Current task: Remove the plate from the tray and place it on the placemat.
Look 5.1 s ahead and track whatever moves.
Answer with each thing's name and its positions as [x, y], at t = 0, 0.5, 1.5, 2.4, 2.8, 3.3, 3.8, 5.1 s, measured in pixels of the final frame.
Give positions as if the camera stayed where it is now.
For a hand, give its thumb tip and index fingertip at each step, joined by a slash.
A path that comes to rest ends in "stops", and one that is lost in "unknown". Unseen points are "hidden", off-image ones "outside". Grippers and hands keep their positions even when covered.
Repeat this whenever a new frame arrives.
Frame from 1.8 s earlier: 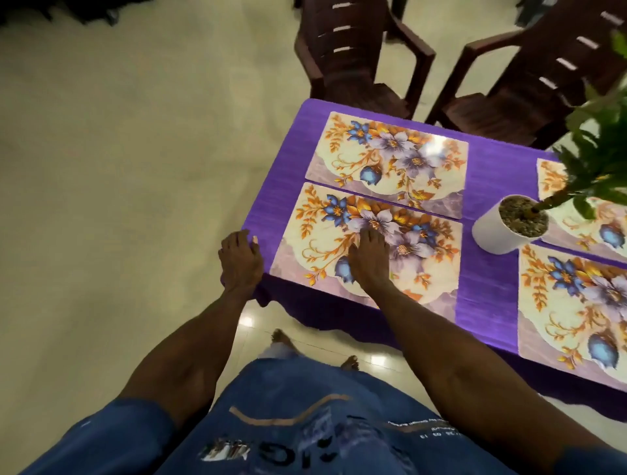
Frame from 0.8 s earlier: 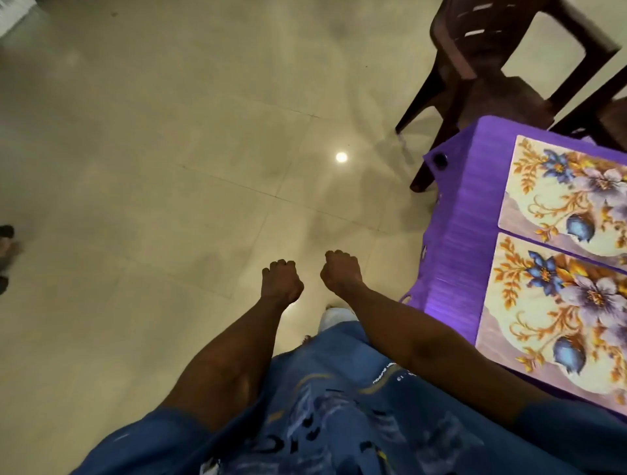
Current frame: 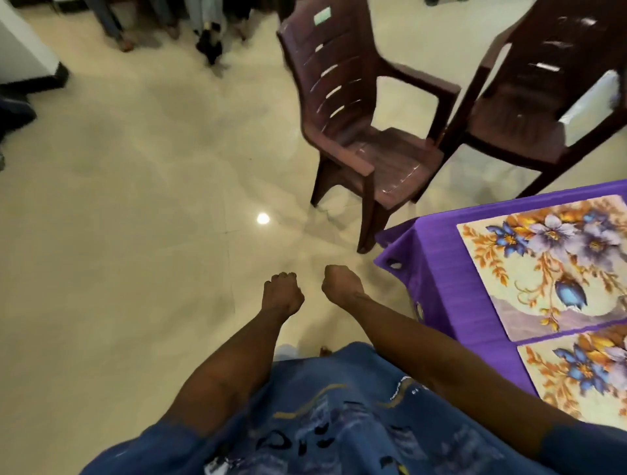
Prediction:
left hand: [296, 288]/[291, 283] [282, 174]/[280, 172] [261, 31]/[260, 35] outside outside outside outside outside
right hand: [332, 282]/[330, 280] [306, 174]/[305, 177] [274, 32]/[274, 35] outside/[391, 2] outside outside outside outside

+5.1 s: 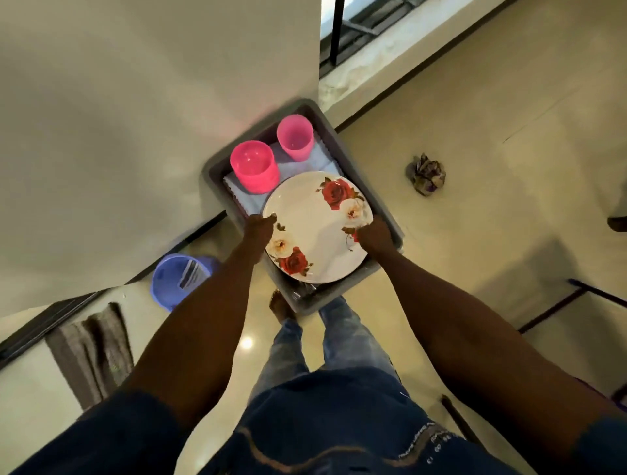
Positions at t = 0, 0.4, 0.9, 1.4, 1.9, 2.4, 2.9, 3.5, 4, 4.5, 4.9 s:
white plate with rose pattern: [317, 226] [317, 226] [318, 223] [317, 228] [345, 294] [481, 410] outside outside outside outside outside
left hand: [275, 221]/[275, 226] [285, 229]/[277, 234] [284, 237]/[281, 234] [278, 241]/[271, 237] [290, 261]/[302, 264] [453, 351]/[442, 341] outside outside outside outside outside
right hand: [348, 229]/[365, 228] [351, 226]/[360, 228] [355, 214]/[361, 214] [350, 218]/[349, 220] [396, 326]/[389, 311] outside/[532, 460] outside outside outside outside outside

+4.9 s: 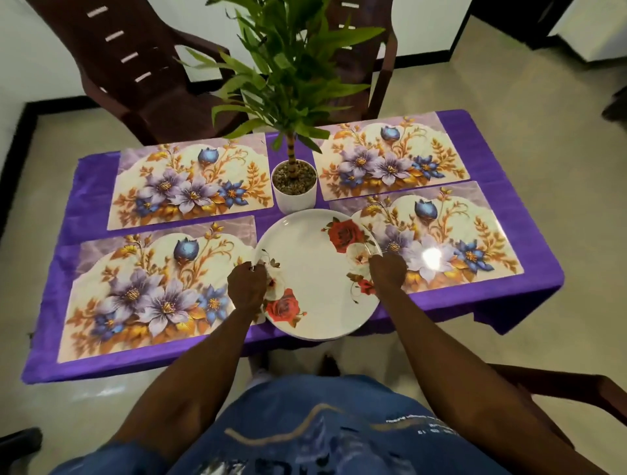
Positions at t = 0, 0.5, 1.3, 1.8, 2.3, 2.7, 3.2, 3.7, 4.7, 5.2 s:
white plate with rose pattern: [317, 273] [314, 275] [313, 275] [314, 275] [299, 270] [202, 275] [168, 281] [169, 284] [163, 283] [162, 285]
left hand: [258, 262]/[256, 272] [253, 264]/[249, 268] [253, 265]/[248, 270] [245, 270]/[243, 273] [226, 268]/[221, 268] [120, 282]/[122, 285] [91, 292]/[94, 297] [91, 294]/[94, 297] [96, 283]/[90, 291] [260, 267]/[250, 259]
right hand: [375, 259]/[374, 263] [370, 262]/[377, 266] [371, 262]/[374, 259] [373, 262]/[374, 260] [363, 246]/[367, 241] [262, 241]/[263, 244] [215, 250]/[222, 247] [216, 252]/[225, 248] [213, 255]/[223, 241] [316, 259]/[318, 250]

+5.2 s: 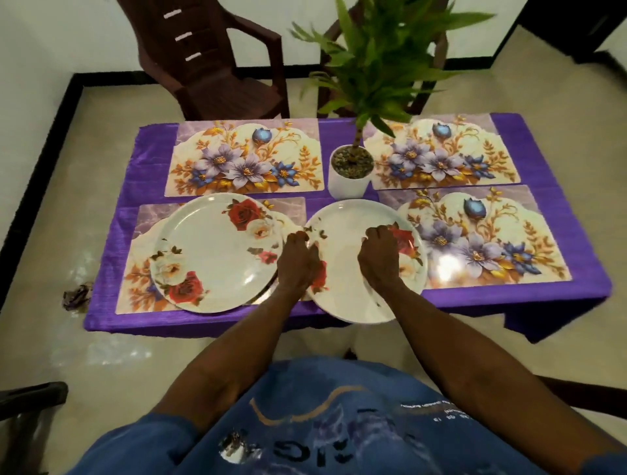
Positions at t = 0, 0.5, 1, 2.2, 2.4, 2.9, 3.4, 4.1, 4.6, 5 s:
white plate with rose pattern: [362, 261] [366, 261] [367, 260] [492, 236] [485, 234] stops
left hand: [316, 245]/[305, 237] [309, 249]/[296, 248] [302, 245]/[297, 249] [428, 223]/[418, 229] [422, 222]/[411, 229] [419, 225]/[411, 230] [419, 227]/[409, 230] [424, 224]/[405, 219] [367, 248]/[355, 246] [319, 261]/[297, 262]
right hand: [370, 243]/[373, 235] [424, 260]/[430, 257] [429, 257]/[431, 260] [548, 231]/[541, 234] [542, 226]/[534, 227] [534, 223]/[528, 225] [527, 224]/[523, 226] [515, 225]/[525, 211] [428, 239]/[423, 228] [413, 247]/[421, 240]

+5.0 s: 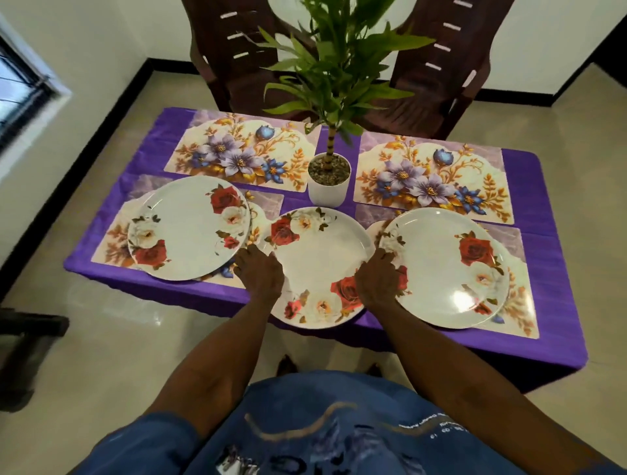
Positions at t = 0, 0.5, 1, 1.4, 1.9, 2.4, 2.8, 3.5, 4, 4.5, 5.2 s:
white plate with rose pattern: [316, 266] [312, 266] [268, 262] [188, 262] [102, 254] outside outside [26, 126] [111, 66] [196, 79] [226, 125]
left hand: [271, 255]/[251, 251] [259, 243]/[249, 247] [197, 253]/[196, 260] [111, 296]/[122, 304] [23, 294]/[37, 300] outside outside outside [95, 43]/[100, 51] [208, 46]/[212, 52] [268, 104]/[277, 111]
right hand: [366, 263]/[378, 258] [362, 269]/[384, 265] [322, 228]/[330, 233] [238, 215]/[243, 217] [148, 204]/[154, 210] [41, 187]/[58, 196] [36, 174]/[50, 183] [65, 115]/[78, 126] [132, 72]/[140, 86] [191, 99]/[196, 110] [182, 137]/[183, 150]

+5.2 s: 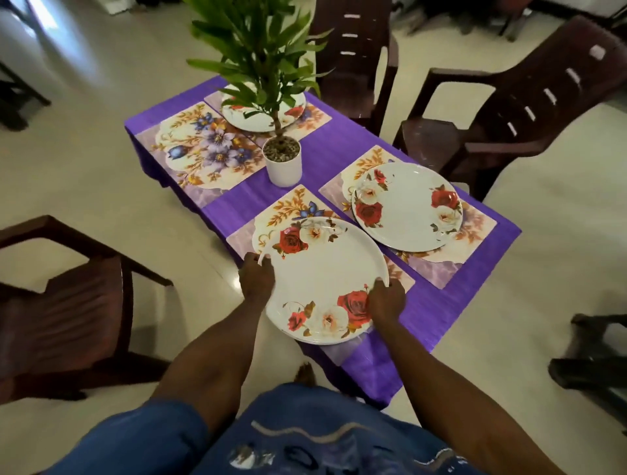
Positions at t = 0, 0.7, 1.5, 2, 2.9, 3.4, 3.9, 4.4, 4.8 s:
white plate with rose pattern: [323, 280] [306, 253] [298, 262] [301, 261] [303, 258] [305, 259] stops
left hand: [266, 254]/[259, 258] [266, 216]/[261, 219] [270, 220]/[267, 221] [272, 218]/[269, 218] [273, 216]/[271, 216] [276, 216]/[274, 215] stops
right hand: [382, 278]/[386, 281] [360, 270]/[369, 273] [346, 287]/[353, 296] [347, 285]/[357, 294] [352, 285]/[354, 293] [354, 286]/[356, 298] [356, 283]/[359, 294] [354, 283]/[361, 291] [355, 282]/[360, 290]

